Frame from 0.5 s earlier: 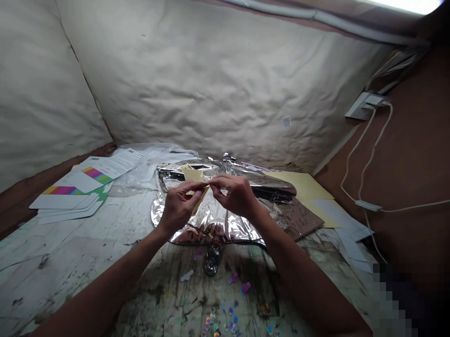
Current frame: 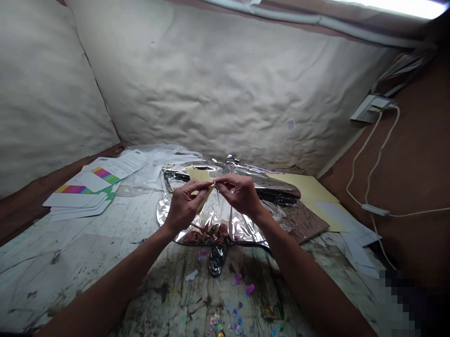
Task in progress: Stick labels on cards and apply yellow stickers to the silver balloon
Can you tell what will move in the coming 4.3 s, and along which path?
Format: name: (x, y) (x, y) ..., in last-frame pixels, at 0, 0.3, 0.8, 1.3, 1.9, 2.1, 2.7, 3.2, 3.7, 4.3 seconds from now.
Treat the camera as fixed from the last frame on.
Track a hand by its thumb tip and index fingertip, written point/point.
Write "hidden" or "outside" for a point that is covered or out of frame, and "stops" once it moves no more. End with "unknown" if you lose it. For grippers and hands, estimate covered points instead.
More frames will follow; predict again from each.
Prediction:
yellow sticker sheet: (201, 182) (202, 174) (199, 173) (198, 175) (199, 179) (199, 179) (199, 179) (161, 161) (148, 163) (208, 186)
silver foil balloon: (219, 215) (219, 215) (219, 215) (219, 215) (219, 215) (219, 215) (219, 215) (219, 215) (204, 212) (221, 195)
left hand: (209, 190)/(213, 184) (200, 186)/(212, 181) (200, 187)/(212, 177) (201, 186)/(212, 182) (192, 179)/(198, 171) (192, 179)/(198, 170) (186, 178)/(194, 168) (141, 165)/(141, 149) (150, 165)/(152, 149) (211, 207)/(211, 209)
right hand: (218, 185)/(212, 183) (222, 176)/(219, 177) (215, 184)/(210, 181) (220, 182)/(217, 181) (225, 232)/(227, 236) (224, 232)/(225, 237) (228, 252)/(219, 242) (222, 253)/(215, 242) (221, 235)/(226, 234) (229, 216)/(233, 210)

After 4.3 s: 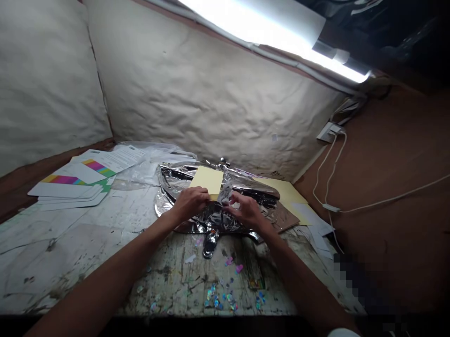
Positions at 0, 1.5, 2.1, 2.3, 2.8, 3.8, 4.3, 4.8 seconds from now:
yellow sticker sheet: (207, 183) (181, 159) (210, 195) (209, 200) (210, 197) (210, 188) (212, 193) (217, 193)
silver foil balloon: (221, 189) hidden (227, 172) stops
left hand: (208, 201)/(208, 203) (191, 170)/(187, 164) (209, 185)/(209, 186) (213, 187)/(213, 186) (214, 187)/(215, 185) (202, 181)/(208, 172) (207, 187)/(215, 183) (206, 188)/(214, 178)

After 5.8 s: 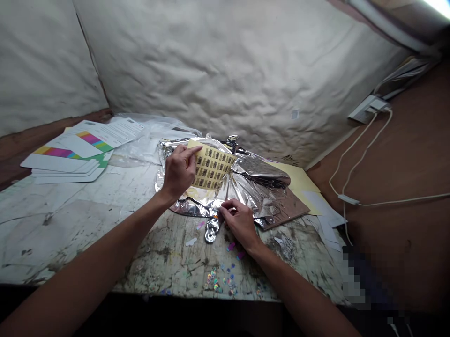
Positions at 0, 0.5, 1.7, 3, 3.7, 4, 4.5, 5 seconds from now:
yellow sticker sheet: (212, 168) (192, 149) (199, 159) (206, 156) (147, 133) (168, 142) (204, 175) (203, 175)
silver foil balloon: (222, 191) (222, 191) (225, 171) (233, 171) (226, 149) (227, 153) (233, 153) (233, 153)
left hand: (195, 155)/(202, 146) (174, 140)/(177, 125) (211, 184)/(206, 185) (210, 173)/(205, 178) (186, 159)/(184, 133) (197, 150)/(189, 134) (212, 169)/(211, 165) (212, 165)/(211, 166)
right hand: (220, 207)/(221, 206) (225, 220)/(214, 215) (234, 183)/(237, 183) (283, 189)/(279, 186) (253, 153)/(251, 152) (245, 156)/(245, 150) (215, 163)/(215, 151) (213, 164)/(209, 161)

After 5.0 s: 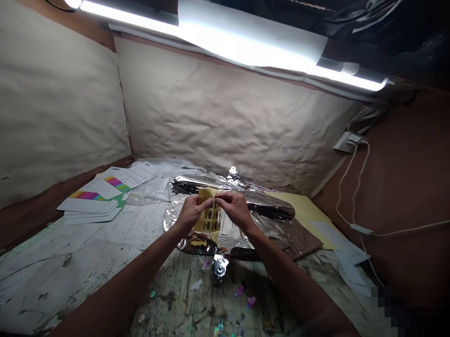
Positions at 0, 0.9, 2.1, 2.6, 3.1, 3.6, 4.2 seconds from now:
yellow sticker sheet: (208, 211) (209, 206) (208, 189) (217, 190) (218, 190) (211, 185) (213, 185)
silver foil balloon: (226, 233) (226, 233) (226, 233) (226, 233) (226, 233) (226, 233) (224, 216)
left hand: (215, 201)/(215, 201) (207, 197)/(213, 188) (215, 208)/(213, 182) (216, 232)/(221, 202) (219, 236)/(224, 205) (213, 209)/(210, 182) (228, 224)/(222, 191)
right hand: (216, 199)/(213, 197) (230, 187)/(229, 191) (228, 237)/(229, 238) (226, 242)/(226, 241) (223, 244)/(227, 238) (229, 262)/(222, 254) (231, 230)/(240, 234)

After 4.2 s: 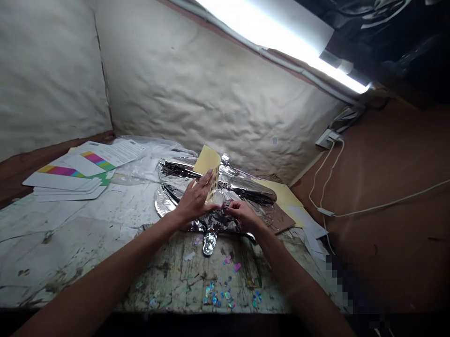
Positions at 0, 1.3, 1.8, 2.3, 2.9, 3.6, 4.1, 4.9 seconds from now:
yellow sticker sheet: (208, 168) (237, 195) (242, 195) (209, 186) (208, 186) (219, 200) (220, 201) (223, 193)
silver foil balloon: (221, 195) (214, 174) (209, 171) (227, 170) (227, 170) (237, 178) stops
left hand: (221, 205)/(216, 174) (227, 224)/(222, 228) (226, 210)/(229, 212) (199, 176)/(182, 163) (196, 178)/(193, 177) (205, 193)/(204, 190) (205, 192)/(204, 190) (211, 191)/(209, 191)
right hand: (224, 210)/(231, 214) (230, 158)/(232, 159) (230, 166)/(230, 163) (238, 170)/(235, 170) (242, 220)/(241, 211) (247, 196)/(250, 195) (275, 219)/(270, 209) (224, 177)/(223, 176)

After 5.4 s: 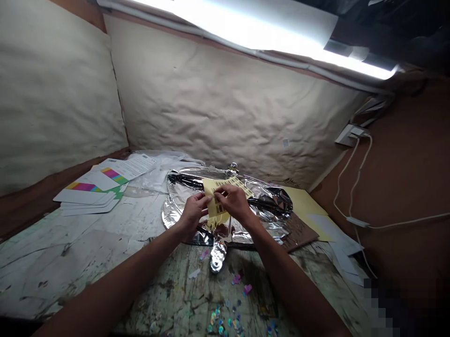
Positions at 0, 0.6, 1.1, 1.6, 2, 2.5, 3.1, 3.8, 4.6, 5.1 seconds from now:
yellow sticker sheet: (222, 197) (218, 185) (214, 192) (216, 191) (219, 186) (222, 186) (221, 189) (218, 188) (210, 179) (215, 187)
silver foil balloon: (226, 226) (226, 226) (226, 226) (226, 226) (226, 226) (226, 226) (226, 226) (226, 226) (222, 212) (228, 203)
left hand: (214, 197)/(213, 196) (217, 197)/(218, 193) (208, 196)/(200, 176) (208, 198)/(214, 192) (212, 205)/(218, 199) (213, 204)/(218, 192) (213, 209)/(216, 195) (211, 204)/(214, 190) (224, 210)/(222, 186) (218, 202)/(217, 200)
right hand: (217, 193)/(214, 193) (219, 194)/(215, 194) (229, 184)/(228, 186) (216, 194)/(215, 194) (220, 196)/(220, 197) (232, 218)/(233, 219) (226, 233)/(225, 232) (231, 238)/(224, 231) (233, 212)/(239, 218) (248, 209)/(245, 208)

